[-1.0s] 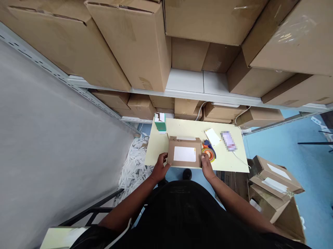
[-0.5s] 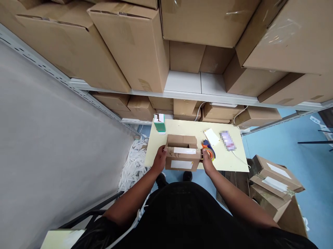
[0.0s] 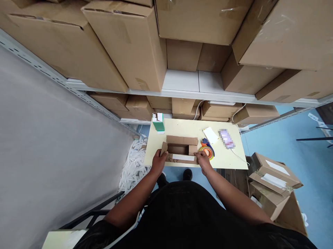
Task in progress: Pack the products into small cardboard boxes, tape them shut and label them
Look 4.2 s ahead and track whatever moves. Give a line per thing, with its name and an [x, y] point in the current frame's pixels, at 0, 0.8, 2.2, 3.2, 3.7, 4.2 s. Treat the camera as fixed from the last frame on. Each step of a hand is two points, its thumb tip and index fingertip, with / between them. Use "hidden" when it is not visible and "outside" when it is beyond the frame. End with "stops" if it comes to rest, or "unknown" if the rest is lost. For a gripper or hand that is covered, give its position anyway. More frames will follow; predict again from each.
small cardboard box with white label: [182, 151] [175, 155] outside outside outside outside
left hand: [167, 152]/[166, 151] [168, 160]/[168, 158] outside outside unknown
right hand: [196, 152]/[198, 155] [191, 158]/[195, 150] outside outside outside outside

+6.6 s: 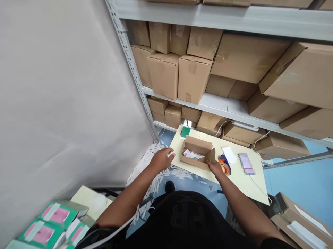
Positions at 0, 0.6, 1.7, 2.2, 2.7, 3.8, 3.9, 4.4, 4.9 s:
small cardboard box with white label: [197, 153] [206, 137] [206, 137] [206, 137] [206, 137] [206, 137] [206, 137] [206, 143] [212, 160]
green and pink product box: [186, 129] [188, 128] [196, 146] [195, 152] [203, 152] [204, 157] [203, 156] [201, 152] [198, 163]
bunch of white paper scraps: [193, 155] [197, 147] [197, 147] [197, 147] [197, 147] [197, 147] [197, 147] hidden hidden
left hand: [174, 155]/[174, 152] [191, 127]/[188, 120] [187, 143]/[184, 135] [183, 145]/[184, 140] [191, 145]/[189, 139] [192, 153]/[193, 150] [192, 153]/[192, 151] [191, 158]/[186, 150] [190, 176]/[185, 169]
right hand: [208, 160]/[208, 160] [216, 159]/[216, 158] [212, 147]/[216, 148] [205, 153]/[205, 156] [216, 153]/[214, 151] [215, 155]/[215, 150] [213, 156]/[214, 149] [214, 159]/[216, 161] [212, 158]/[214, 162]

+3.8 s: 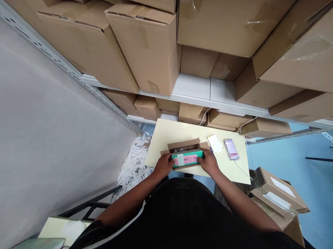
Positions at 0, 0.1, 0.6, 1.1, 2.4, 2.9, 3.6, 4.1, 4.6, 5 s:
small cardboard box with white label: [185, 155] [185, 155] [183, 159] [189, 198] hidden hidden hidden hidden hidden hidden
green and pink product box: [187, 159] [186, 159] [185, 153] [181, 171] outside outside outside outside outside outside
left hand: [173, 159]/[174, 154] [174, 160]/[174, 155] [173, 162]/[167, 153] [172, 190]/[166, 180] outside unknown
right hand: [199, 157]/[199, 149] [198, 156]/[198, 147] [199, 157]/[202, 157] [196, 160]/[199, 162] outside outside outside outside outside outside

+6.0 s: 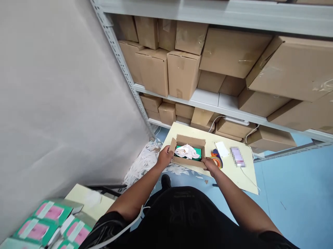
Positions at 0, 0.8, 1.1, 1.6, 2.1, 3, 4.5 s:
small cardboard box with white label: [189, 152] [187, 143] [187, 140] [188, 143] [188, 142] [184, 143] [188, 144]
blue and orange tape dispenser with yellow roll: [216, 159] [216, 159] [216, 159] [215, 154] [212, 157] [186, 142] [191, 141]
bunch of white paper scraps: [187, 151] [187, 141] [187, 141] hidden hidden hidden hidden
left hand: [172, 151]/[173, 148] [175, 144]/[179, 140] [178, 133]/[179, 128] [180, 142]/[182, 141] [184, 141]/[184, 140] [178, 135]/[180, 138] [183, 149]/[183, 137]
right hand: [201, 160]/[201, 160] [198, 157]/[195, 148] [197, 148]/[197, 144] [209, 152]/[210, 149] [216, 153]/[218, 152] [191, 141]/[188, 132] [199, 141]/[194, 134]

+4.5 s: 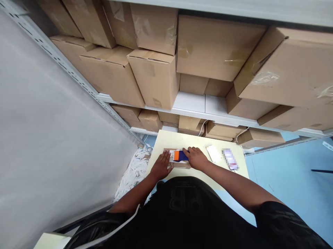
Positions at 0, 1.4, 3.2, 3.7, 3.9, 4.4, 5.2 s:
small cardboard box with white label: [177, 160] [182, 158] [180, 158] [182, 157] [183, 159] [184, 157] [187, 156]
blue and orange tape dispenser with yellow roll: [181, 156] [206, 166] [201, 101] stops
left hand: [173, 166]/[171, 153] [176, 166]/[174, 152] [166, 166]/[163, 152] [169, 163]/[169, 158] [170, 162]/[170, 158] [170, 164]/[171, 158] [189, 155]/[191, 151]
right hand: [189, 157]/[183, 148] [210, 165]/[206, 161] [214, 133]/[212, 132] [193, 166]/[193, 164] [196, 162]/[197, 166] [196, 167]/[195, 168] [207, 180]/[206, 180]

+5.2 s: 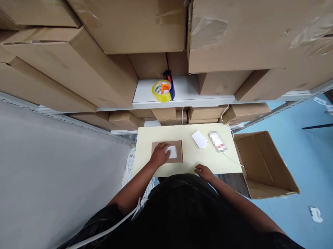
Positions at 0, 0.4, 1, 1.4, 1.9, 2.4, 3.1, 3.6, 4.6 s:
left hand: [169, 151]/[171, 146] [154, 159]/[154, 156] [151, 162]/[152, 155] [151, 158]/[152, 154] [169, 150]/[172, 146] [195, 154]/[195, 152] [162, 144]/[160, 139] [153, 153]/[154, 153] [157, 159]/[155, 152]
right hand: [195, 170]/[194, 169] [182, 167]/[182, 155] [179, 154]/[182, 159] [179, 152]/[180, 157] [192, 166]/[191, 168] [204, 163]/[205, 168] [195, 155]/[196, 160] [179, 155]/[179, 151] [184, 162]/[183, 152]

